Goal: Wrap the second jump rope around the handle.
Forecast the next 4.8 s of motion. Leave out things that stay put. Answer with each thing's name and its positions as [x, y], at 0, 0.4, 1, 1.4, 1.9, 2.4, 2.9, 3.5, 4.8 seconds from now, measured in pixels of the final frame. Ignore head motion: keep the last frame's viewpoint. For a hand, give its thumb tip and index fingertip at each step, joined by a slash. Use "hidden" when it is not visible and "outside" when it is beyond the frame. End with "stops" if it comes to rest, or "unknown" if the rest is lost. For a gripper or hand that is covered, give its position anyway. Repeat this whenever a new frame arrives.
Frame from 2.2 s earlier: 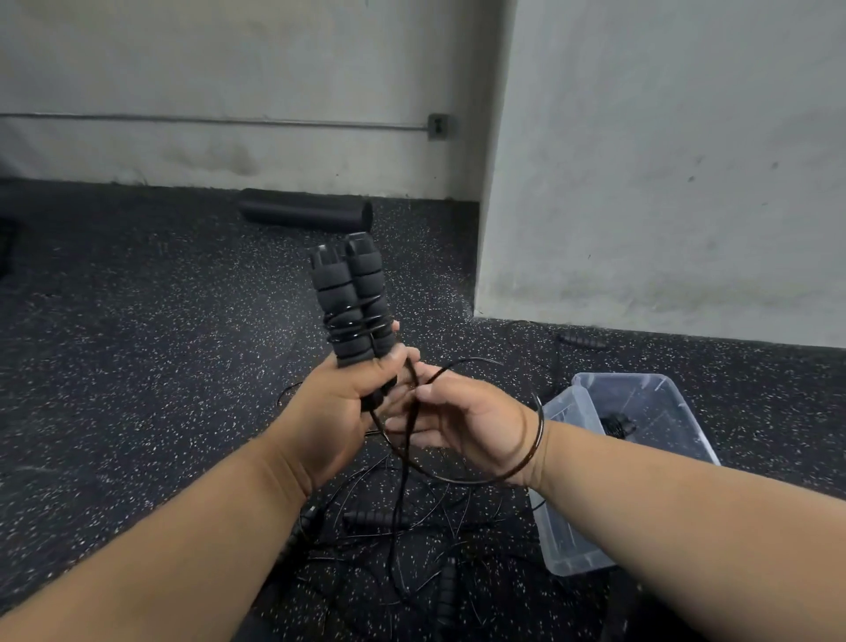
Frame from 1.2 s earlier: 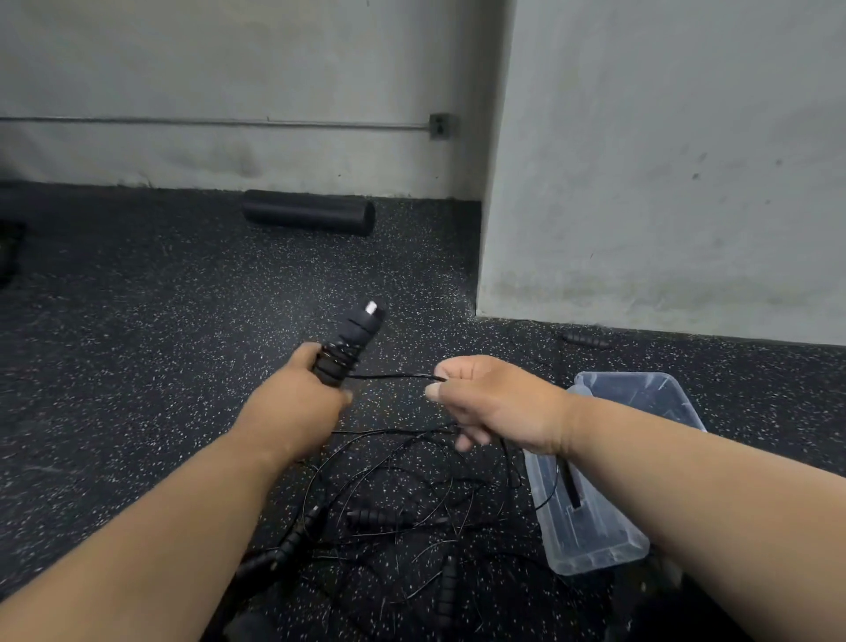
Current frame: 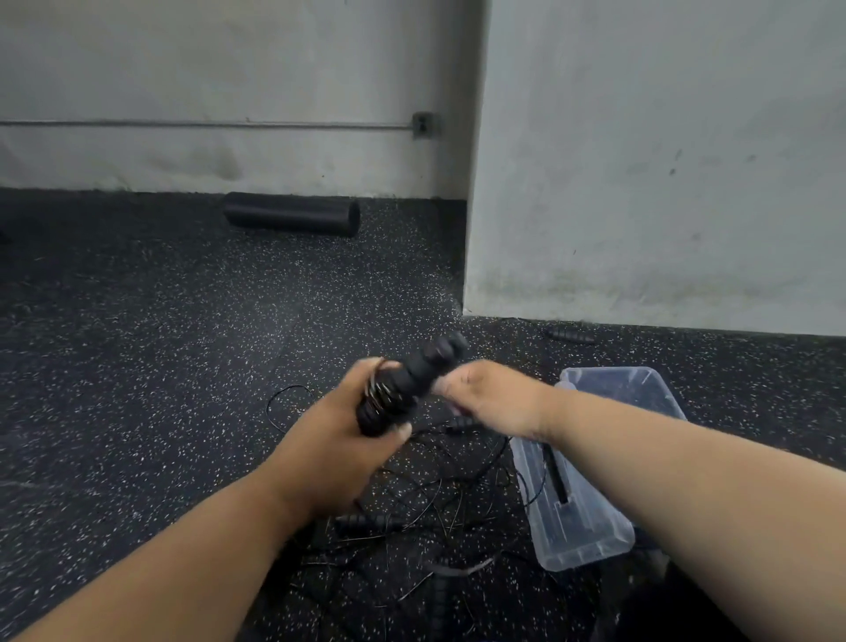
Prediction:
black jump rope with foam handles: [390, 394] [372, 424] [350, 401] [418, 466] [407, 400] [362, 376] [337, 359] [263, 324] [236, 309]
left hand: [409, 431]/[406, 382] [360, 444]/[379, 392] [354, 422]/[347, 353] [408, 484]/[438, 424] [419, 437]/[405, 350] [378, 401]/[370, 365] [357, 382]/[348, 347] [291, 333]/[272, 318] [259, 325]/[216, 291]
right hand: [425, 384]/[453, 412] [402, 406]/[420, 414] [401, 442]/[428, 452] [426, 438]/[465, 408] [414, 399]/[439, 427] [434, 392]/[428, 415] [469, 383]/[451, 396] [535, 406]/[516, 403] [597, 417]/[589, 432]

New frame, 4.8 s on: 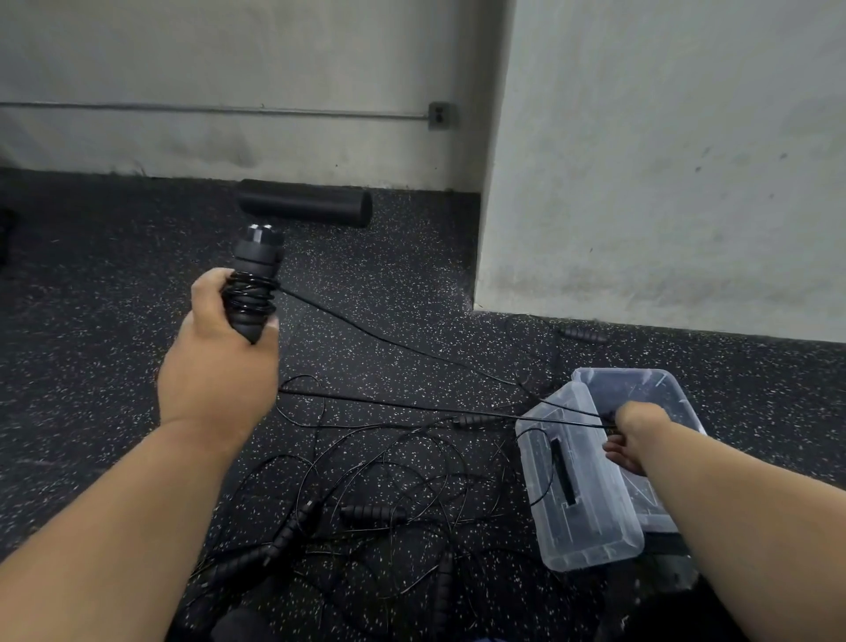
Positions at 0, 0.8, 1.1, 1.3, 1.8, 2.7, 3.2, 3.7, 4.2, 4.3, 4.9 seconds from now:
black jump rope with foam handles: [250, 298] [355, 341] [350, 333] [401, 364] [365, 367] [447, 448] [438, 440] [418, 381] [345, 369] [341, 374] [466, 490]
left hand: [274, 316]/[232, 279] [369, 361]/[352, 314] [368, 355]/[348, 306] [412, 395]/[407, 341] [370, 388]/[356, 338] [448, 472]/[471, 396] [439, 452]/[464, 395] [434, 417]/[427, 372] [355, 386]/[329, 358] [344, 393]/[321, 360] [485, 507]/[468, 459]
right hand: [612, 421]/[603, 435] [560, 461]/[548, 460] [562, 486]/[561, 490] [462, 448]/[455, 395] [434, 411]/[437, 414] [450, 419]/[472, 413] [476, 418]/[455, 407] [462, 434]/[446, 422] [457, 481]/[415, 436] [469, 484]/[430, 461] [511, 399]/[493, 399]

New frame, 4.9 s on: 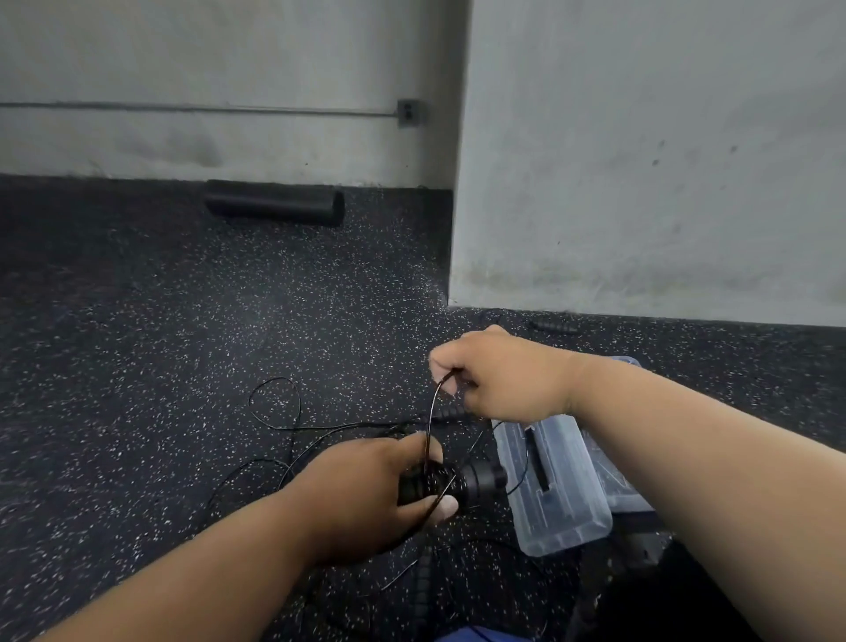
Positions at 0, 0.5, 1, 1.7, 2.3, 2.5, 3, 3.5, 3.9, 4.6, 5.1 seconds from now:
black jump rope with foam handles: [434, 482] [430, 446] [401, 419] [330, 357] [361, 374] [344, 374] [336, 374] [334, 361] [329, 350] [319, 361] [379, 351]
left hand: [452, 498]/[437, 452] [433, 463]/[445, 404] [407, 429]/[415, 393] [302, 340]/[346, 366] [337, 352]/[379, 388] [323, 353]/[359, 383] [319, 356]/[338, 380] [308, 345]/[345, 364] [308, 341]/[336, 356] [305, 348]/[327, 366] [346, 343]/[388, 356]
right hand: [476, 391]/[457, 392] [482, 425]/[442, 407] [443, 385]/[432, 383] [436, 391]/[468, 413] [467, 291]/[481, 327] [516, 301]/[521, 305] [514, 299]/[506, 267] [481, 299]/[514, 249] [472, 348]/[456, 324] [502, 275]/[473, 280] [446, 370]/[440, 363]

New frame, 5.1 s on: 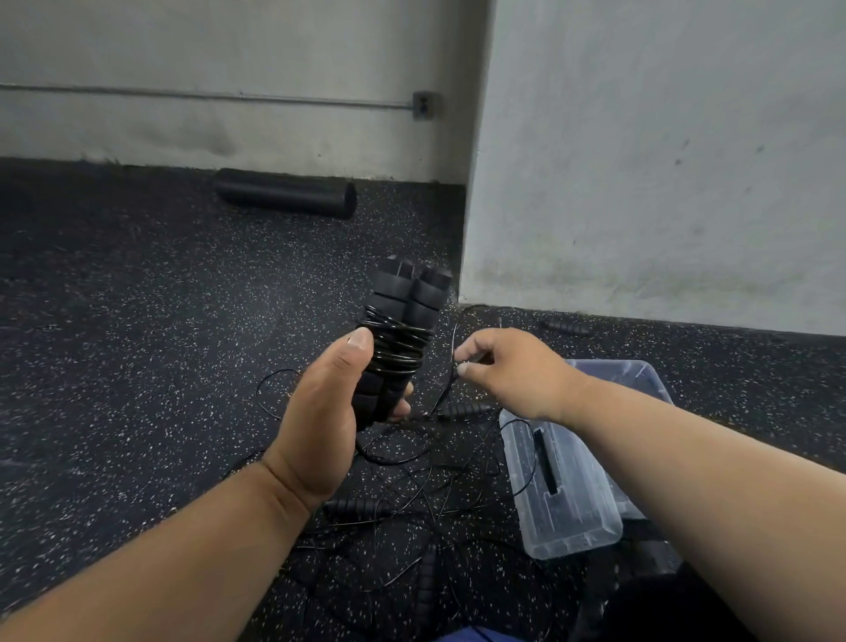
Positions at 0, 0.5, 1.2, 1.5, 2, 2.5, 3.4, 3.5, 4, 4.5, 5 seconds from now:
black jump rope with foam handles: [393, 347] [376, 347] [317, 308] [317, 311] [309, 308] [281, 309] [326, 323] [338, 324] [380, 347] [411, 357] [382, 343]
left hand: [362, 337]/[403, 351] [348, 329]/[410, 359] [288, 300]/[352, 310] [288, 301]/[354, 313] [279, 300]/[346, 313] [247, 299]/[297, 305] [300, 312]/[330, 321] [315, 314]/[342, 325] [366, 342]/[379, 356] [378, 334]/[422, 382] [359, 322]/[387, 356]
right hand: [459, 368]/[454, 360] [433, 368]/[409, 333] [384, 433]/[401, 366] [367, 453]/[395, 472] [461, 377]/[447, 384] [531, 398]/[527, 395] [566, 436]/[544, 434] [560, 469]/[531, 470] [494, 454]/[439, 439] [412, 445]/[400, 421] [411, 428]/[413, 427]

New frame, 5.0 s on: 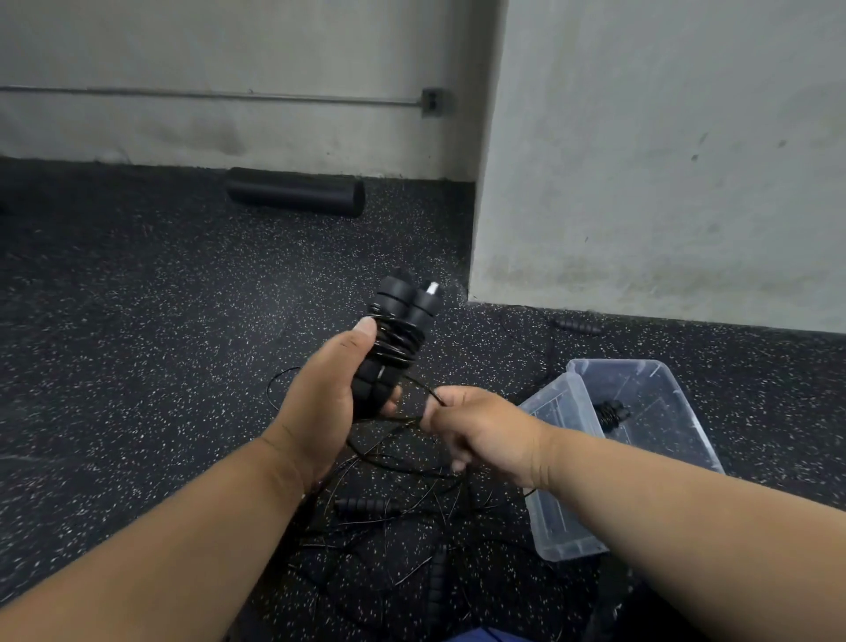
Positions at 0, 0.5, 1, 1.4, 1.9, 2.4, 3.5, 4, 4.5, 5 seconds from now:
black jump rope with foam handles: [393, 344] [419, 416] [458, 437] [447, 429] [437, 434] [361, 346] [418, 442] [500, 509] [421, 390] [402, 416]
left hand: [370, 323]/[398, 356] [429, 411]/[407, 411] [464, 467]/[451, 433] [437, 432]/[448, 425] [431, 429]/[451, 430] [339, 331]/[390, 356] [406, 459]/[408, 447] [520, 558]/[492, 481] [440, 405]/[428, 399] [416, 403]/[409, 398]
right hand: [422, 430]/[424, 429] [450, 409]/[449, 404] [459, 409]/[464, 400] [500, 434]/[468, 408] [535, 423]/[487, 399] [460, 471]/[421, 461] [472, 346]/[470, 344] [439, 380]/[419, 342] [465, 344]/[448, 359] [462, 394]/[419, 362]

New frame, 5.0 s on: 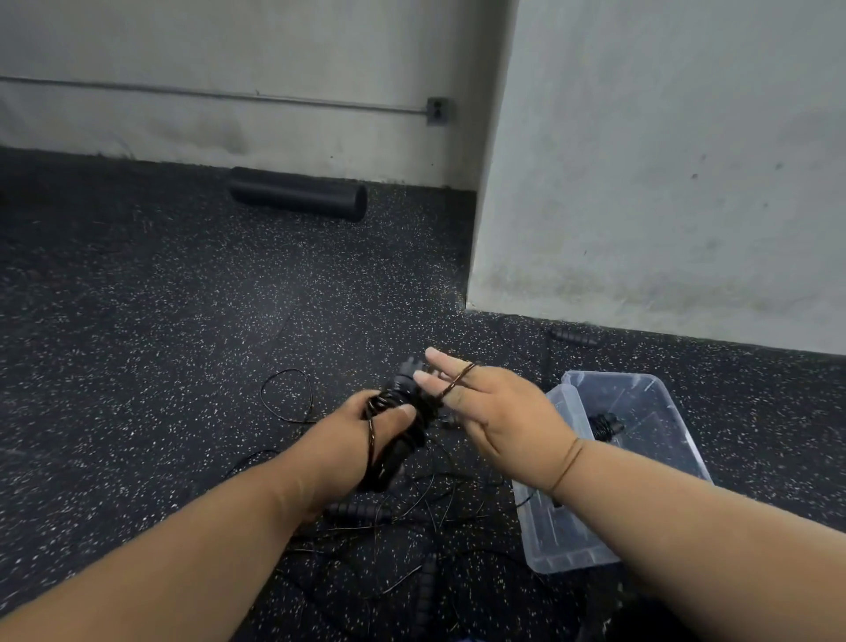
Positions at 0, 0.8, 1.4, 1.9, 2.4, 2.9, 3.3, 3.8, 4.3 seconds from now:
black jump rope with foam handles: [399, 420] [420, 460] [421, 468] [414, 459] [431, 446] [454, 469] [447, 425] [391, 396] [447, 480]
left hand: [413, 407]/[406, 402] [440, 495]/[439, 473] [445, 499]/[435, 496] [408, 399]/[449, 445] [443, 476]/[443, 452] [464, 510]/[462, 433] [453, 448]/[454, 389] [391, 388]/[389, 398] [450, 522]/[459, 455]
right hand: [459, 400]/[417, 367] [418, 458]/[381, 405] [415, 462]/[404, 454] [419, 409]/[414, 411] [427, 447]/[407, 431] [435, 402]/[451, 420] [508, 341]/[542, 344] [457, 422]/[445, 435] [480, 429]/[458, 441]

